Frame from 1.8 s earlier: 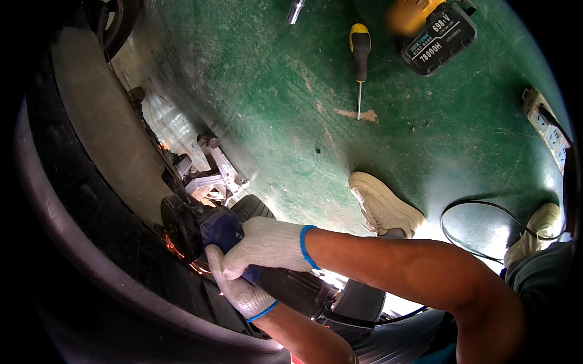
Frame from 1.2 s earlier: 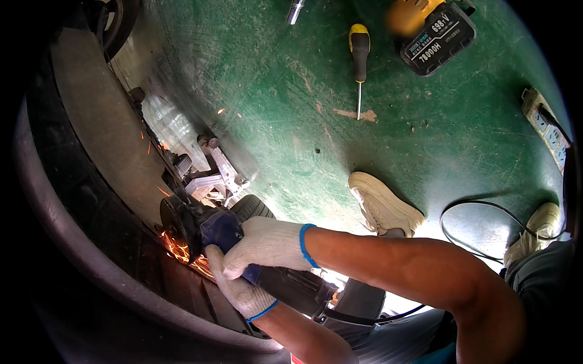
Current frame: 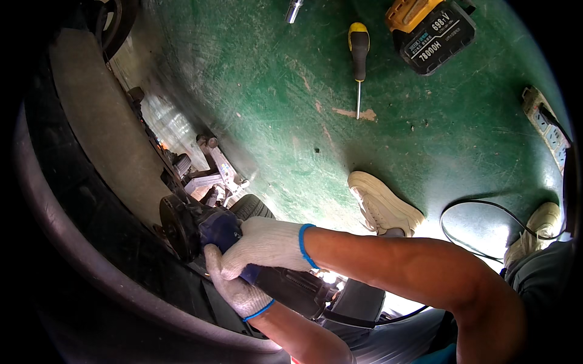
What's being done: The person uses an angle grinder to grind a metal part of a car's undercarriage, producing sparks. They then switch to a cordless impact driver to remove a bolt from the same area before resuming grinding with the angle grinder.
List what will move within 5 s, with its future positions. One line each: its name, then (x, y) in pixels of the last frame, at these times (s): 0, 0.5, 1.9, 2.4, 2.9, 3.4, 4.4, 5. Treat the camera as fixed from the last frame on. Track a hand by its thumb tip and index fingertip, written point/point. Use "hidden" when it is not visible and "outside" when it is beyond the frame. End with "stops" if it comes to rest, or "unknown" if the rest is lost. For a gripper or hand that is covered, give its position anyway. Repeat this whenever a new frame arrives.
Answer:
left hand: (201, 248)/(218, 233) (200, 246)/(218, 232) (204, 246)/(219, 230) (203, 246)/(223, 222) (202, 252)/(217, 236) (202, 252)/(218, 233) (196, 242)/(212, 222) (199, 244)/(212, 224)

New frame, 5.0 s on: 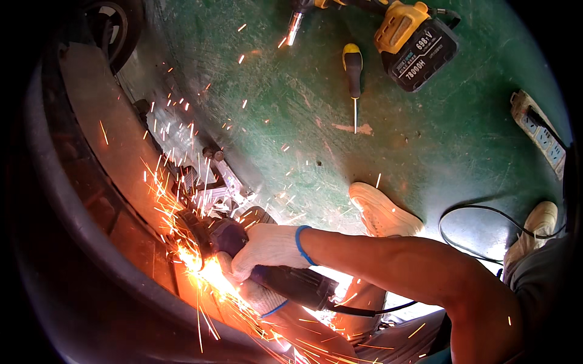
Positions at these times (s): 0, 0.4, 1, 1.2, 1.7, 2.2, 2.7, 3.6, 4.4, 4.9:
blue corded angle grinder: (237, 245) (247, 242) (255, 238) (249, 244) (248, 249) (246, 250) stops
left hand: (209, 252)/(221, 234) (227, 262)/(239, 238) (252, 281)/(280, 248) (254, 280)/(280, 248) (261, 285)/(279, 256) (267, 285)/(275, 260) (264, 285)/(272, 263) (265, 284)/(269, 264) (265, 285)/(271, 262) (261, 283)/(266, 258)
right hand: (243, 274)/(247, 271) (248, 268)/(252, 260) (256, 264)/(263, 255) (255, 272)/(264, 261) (257, 274)/(264, 264) (253, 275)/(263, 265) (251, 277)/(260, 266) (250, 278)/(262, 268) (247, 276)/(260, 268) (244, 275)/(260, 269)

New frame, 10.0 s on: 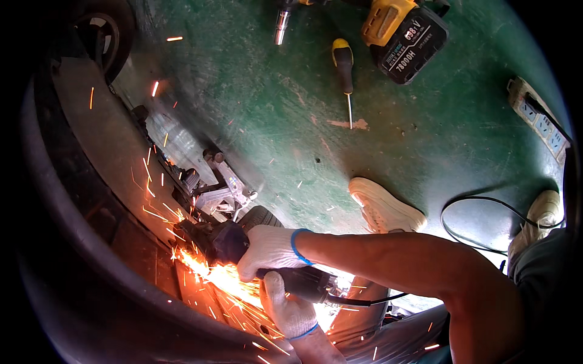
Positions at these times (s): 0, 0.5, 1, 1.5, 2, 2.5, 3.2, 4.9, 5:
blue corded angle grinder: (240, 249) (240, 250) (239, 248) (238, 248) (239, 248) (264, 210) (286, 190) (309, 120) (306, 119)
left hand: (262, 280)/(270, 258) (262, 280)/(269, 255) (261, 279)/(270, 255) (262, 278)/(269, 253) (263, 277)/(271, 252) (319, 268)/(284, 246) (347, 259)/(322, 227) (349, 138)/(332, 133) (357, 136)/(337, 130)
right hand: (250, 275)/(261, 270) (249, 275)/(262, 269) (250, 274)/(261, 269) (248, 273)/(261, 268) (248, 273)/(262, 268) (261, 239)/(274, 231) (280, 214)/(302, 206) (308, 132)/(312, 124) (313, 119)/(318, 114)

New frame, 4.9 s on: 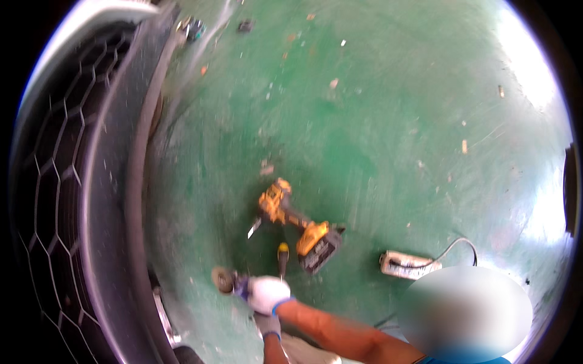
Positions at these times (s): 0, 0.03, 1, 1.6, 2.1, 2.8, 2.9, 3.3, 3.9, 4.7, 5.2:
yellow and black screwdriver: (282, 261) (282, 261) (253, 301) (197, 339) (179, 341) (179, 347) (175, 348) hidden hidden hidden (183, 351)
left hand: (273, 308)/(260, 302) (280, 307)/(264, 301) (272, 356)/(241, 341) outside outside outside outside outside outside outside outside
right hand: (248, 296)/(251, 292) (253, 289)/(256, 286) (269, 284)/(270, 279) (199, 357)/(188, 347) outside/(177, 357) outside/(171, 362) outside outside outside/(174, 362) outside outside/(173, 362)

